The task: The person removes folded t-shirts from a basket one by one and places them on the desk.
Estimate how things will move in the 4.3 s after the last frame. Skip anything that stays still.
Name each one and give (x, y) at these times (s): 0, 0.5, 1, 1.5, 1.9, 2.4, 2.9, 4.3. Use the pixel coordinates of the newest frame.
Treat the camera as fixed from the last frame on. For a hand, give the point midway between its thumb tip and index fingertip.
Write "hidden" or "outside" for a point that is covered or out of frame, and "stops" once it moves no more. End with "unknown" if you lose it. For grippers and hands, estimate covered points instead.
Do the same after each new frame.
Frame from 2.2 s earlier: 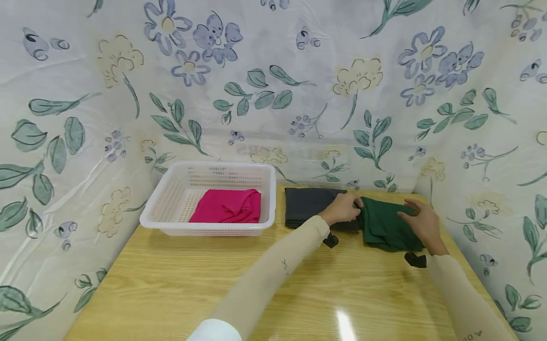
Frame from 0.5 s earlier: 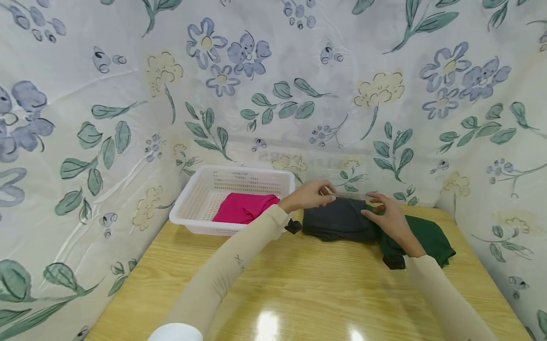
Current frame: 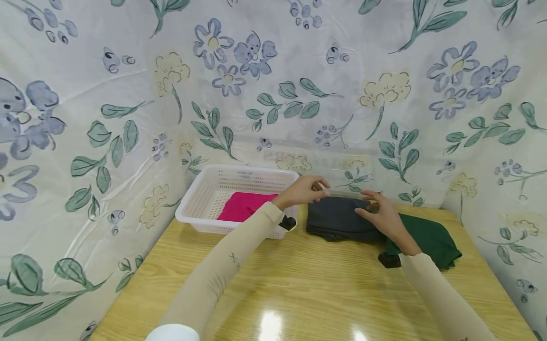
left hand: (315, 191) (301, 188) (283, 186) (264, 184) (249, 184) (237, 184) (230, 186) (225, 202)
right hand: (342, 200) (331, 198) (311, 195) (293, 193) (281, 193) (265, 195) (252, 203) (250, 206)

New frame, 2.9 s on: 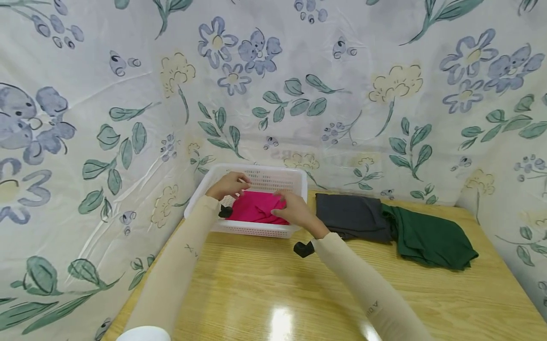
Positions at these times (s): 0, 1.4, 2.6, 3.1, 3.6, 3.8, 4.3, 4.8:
folded pink t-shirt: (259, 207) (255, 208) (255, 204) (257, 200) (263, 199) (267, 200) (282, 201) (295, 207)
left hand: (237, 185) (233, 201) (235, 197) (236, 193) (241, 190) (245, 190) (258, 191) (269, 195)
right hand: (259, 202) (257, 205) (252, 201) (258, 196) (267, 192) (271, 192) (287, 195) (300, 199)

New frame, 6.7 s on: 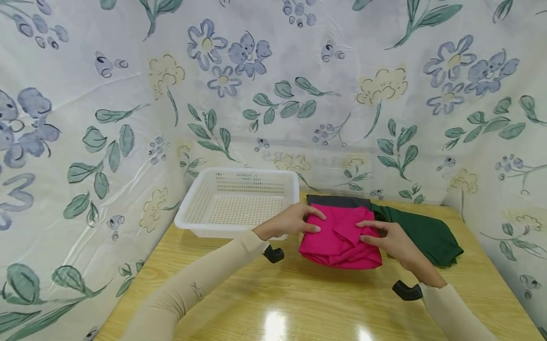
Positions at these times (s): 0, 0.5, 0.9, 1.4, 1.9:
folded pink t-shirt: (341, 236) (353, 245) (360, 252) (362, 259) (362, 264)
left hand: (309, 224) (320, 233) (327, 239) (329, 247) (327, 251)
right hand: (343, 230) (355, 238) (360, 244) (361, 252) (360, 255)

